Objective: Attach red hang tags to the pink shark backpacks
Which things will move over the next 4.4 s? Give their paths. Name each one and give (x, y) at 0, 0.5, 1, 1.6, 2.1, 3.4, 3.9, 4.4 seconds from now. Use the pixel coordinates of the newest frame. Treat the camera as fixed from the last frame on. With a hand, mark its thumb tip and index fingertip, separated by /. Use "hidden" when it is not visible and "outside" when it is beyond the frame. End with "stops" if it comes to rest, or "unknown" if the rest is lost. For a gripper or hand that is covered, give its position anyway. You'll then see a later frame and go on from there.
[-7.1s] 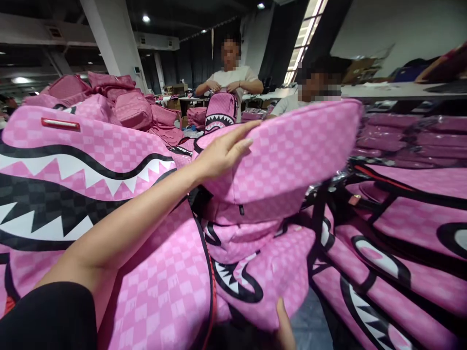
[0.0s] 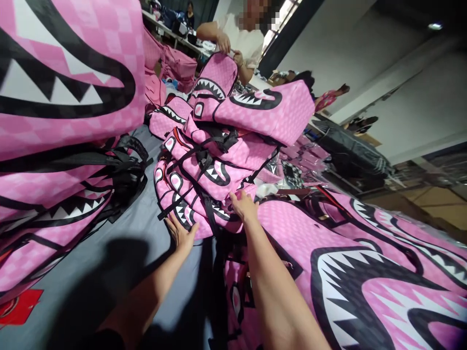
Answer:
stack of pink shark backpacks: (223, 160) (216, 153) (207, 161) (194, 158) (201, 154) (161, 208) stops
red hang tag: (18, 306) (18, 306) (18, 306) (18, 306) (18, 306) (2, 318) outside outside
left hand: (195, 222)/(170, 214) (147, 200)/(141, 192) (155, 206)/(147, 196) (158, 209)/(146, 205) (129, 249)/(128, 237) (7, 329)/(19, 316) (3, 326)/(19, 318) outside/(10, 327)

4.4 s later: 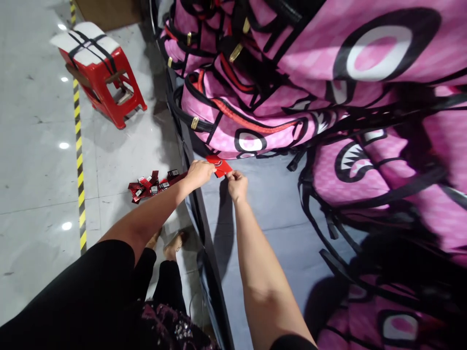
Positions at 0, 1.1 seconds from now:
left hand: (215, 169)/(213, 173) (204, 174)/(200, 166)
right hand: (230, 174)/(228, 176) (214, 179)/(211, 178)

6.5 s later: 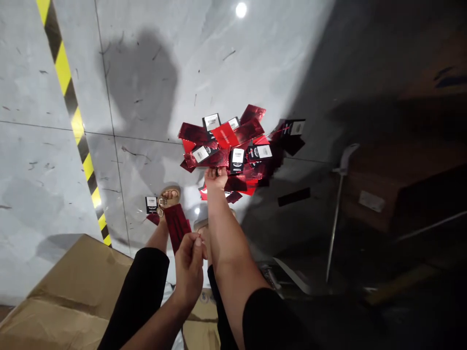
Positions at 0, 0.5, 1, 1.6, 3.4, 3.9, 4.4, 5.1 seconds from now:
bundle of red hang tags: (230, 154) (244, 152) (273, 190) hidden hidden hidden hidden hidden
red hang tag: (177, 224) (192, 232) (172, 264) hidden (276, 68) (259, 111) (291, 64) (289, 87)
dark red tag with barcode card: (290, 134) (290, 134) (290, 134) (290, 134) (298, 114) (284, 148) (321, 108) hidden
glossy dark red tag: (294, 196) (294, 196) (294, 196) (294, 196) (294, 196) (294, 196) (259, 155) (225, 146)
left hand: (201, 237)/(202, 241) (213, 239)/(213, 242) (190, 266)/(190, 260) unknown
right hand: (222, 166)/(218, 169) (238, 164)/(233, 165) (281, 215)/(280, 224) unknown

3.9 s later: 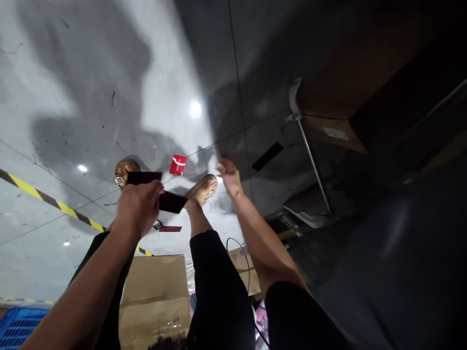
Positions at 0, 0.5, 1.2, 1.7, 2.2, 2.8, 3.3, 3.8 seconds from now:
red hang tag: (143, 179) (125, 162) (131, 183) hidden hidden hidden hidden hidden
small bright red tag: (178, 164) (178, 164) (178, 164) (178, 164) (169, 179) (155, 201) (170, 222) (161, 239)
dark red tag with barcode card: (168, 227) (168, 227) (168, 227) (168, 227) (168, 227) (167, 225) (162, 213) (156, 222)
dark red tag with barcode card: (169, 201) (166, 177) hidden hidden hidden hidden hidden hidden
glossy dark red tag: (267, 157) (217, 137) (182, 149) (148, 187) (134, 180) (161, 213) (175, 237) (158, 257)
left hand: (156, 195)/(159, 195) (144, 174)/(147, 173) (148, 184)/(152, 182) (160, 205)/(150, 196) (147, 199)/(137, 192) (158, 217)/(147, 213) (179, 243)/(171, 236) (163, 262)/(163, 254)

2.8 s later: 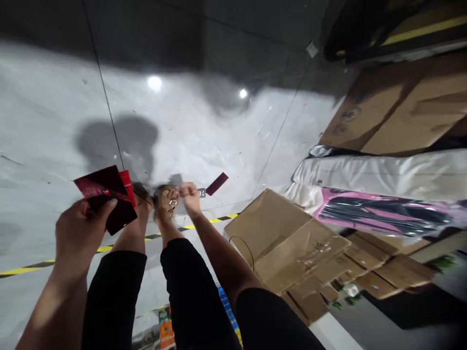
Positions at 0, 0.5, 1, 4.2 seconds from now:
small bright red tag: (127, 187) (157, 189) (173, 217) hidden
dark red tag with barcode card: (214, 185) (216, 179) (218, 202) hidden
glossy dark red tag: (106, 194) (149, 201) outside hidden
left hand: (113, 200)/(106, 206) (152, 202)/(143, 203) (165, 234)/(161, 226) unknown
right hand: (183, 178)/(179, 185) (210, 188)/(213, 190) (220, 222)/(222, 220) unknown

